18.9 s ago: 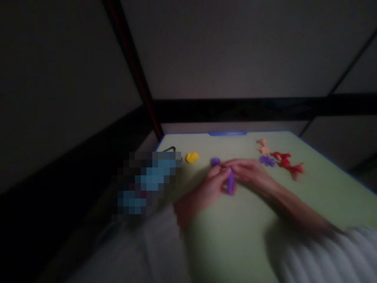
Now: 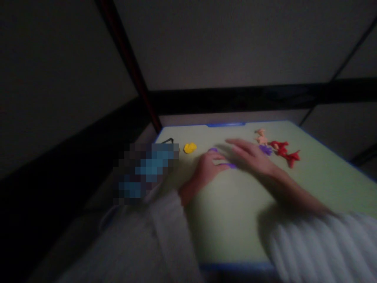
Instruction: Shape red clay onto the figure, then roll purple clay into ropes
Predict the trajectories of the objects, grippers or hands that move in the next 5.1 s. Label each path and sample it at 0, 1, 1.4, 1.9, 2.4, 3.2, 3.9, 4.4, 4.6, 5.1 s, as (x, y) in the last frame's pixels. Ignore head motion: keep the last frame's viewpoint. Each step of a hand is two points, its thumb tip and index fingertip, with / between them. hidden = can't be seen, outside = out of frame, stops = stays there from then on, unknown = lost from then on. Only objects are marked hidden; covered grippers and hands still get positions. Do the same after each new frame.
purple clay rope: (227, 166) (223, 171) (219, 170) (224, 187) (234, 198) hidden hidden (221, 176) (222, 180) (229, 172)
left hand: (227, 165)/(227, 161) (207, 144)/(212, 147) (207, 144)/(211, 147) (211, 142)/(215, 145) (250, 215)/(254, 182) (252, 217)/(256, 186) (244, 182)/(241, 160) (226, 163)/(223, 148) (229, 162)/(229, 147) (248, 194)/(245, 170)
right hand: (233, 149)/(225, 143) (215, 185)/(214, 157) (215, 190)/(212, 163) (251, 159)/(227, 153) (271, 137)/(258, 142) (257, 140)/(252, 144) (257, 139)/(251, 144) (258, 139)/(252, 145) (256, 141)/(251, 145) (256, 141)/(248, 146)

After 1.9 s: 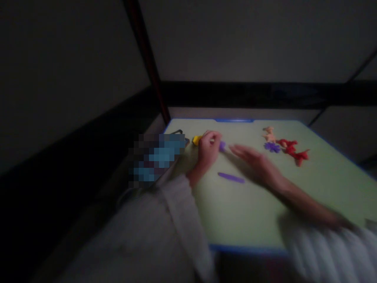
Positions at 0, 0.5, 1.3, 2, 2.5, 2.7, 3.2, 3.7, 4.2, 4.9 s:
purple clay rope: (232, 178) (241, 189) hidden hidden (228, 169) (229, 172) (237, 164) (239, 165) (242, 166) (246, 167)
left hand: (219, 135)/(224, 138) (254, 206)/(259, 176) (257, 208)/(261, 180) (250, 175)/(247, 155) (232, 157)/(230, 142) (237, 156)/(236, 141) (254, 187)/(252, 164) (261, 199)/(259, 168) (256, 183)/(250, 161) (255, 200)/(257, 170)
right hand: (261, 153)/(236, 146) (280, 134)/(266, 138) (265, 136)/(260, 140) (266, 135)/(259, 140) (267, 135)/(260, 141) (265, 137)/(259, 141) (264, 137)/(256, 141) unknown

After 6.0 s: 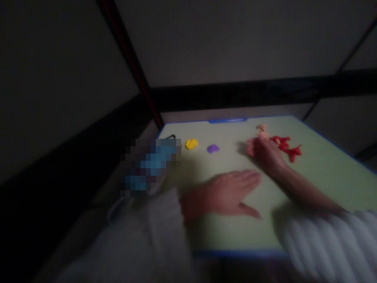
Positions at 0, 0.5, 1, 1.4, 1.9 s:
purple clay rope: (235, 166) (229, 163) (245, 171) (230, 155) (230, 156)
left hand: (248, 198)/(252, 168) (235, 169)/(236, 152) (249, 203)/(250, 169) (242, 181)/(244, 158) (242, 180)/(245, 158)

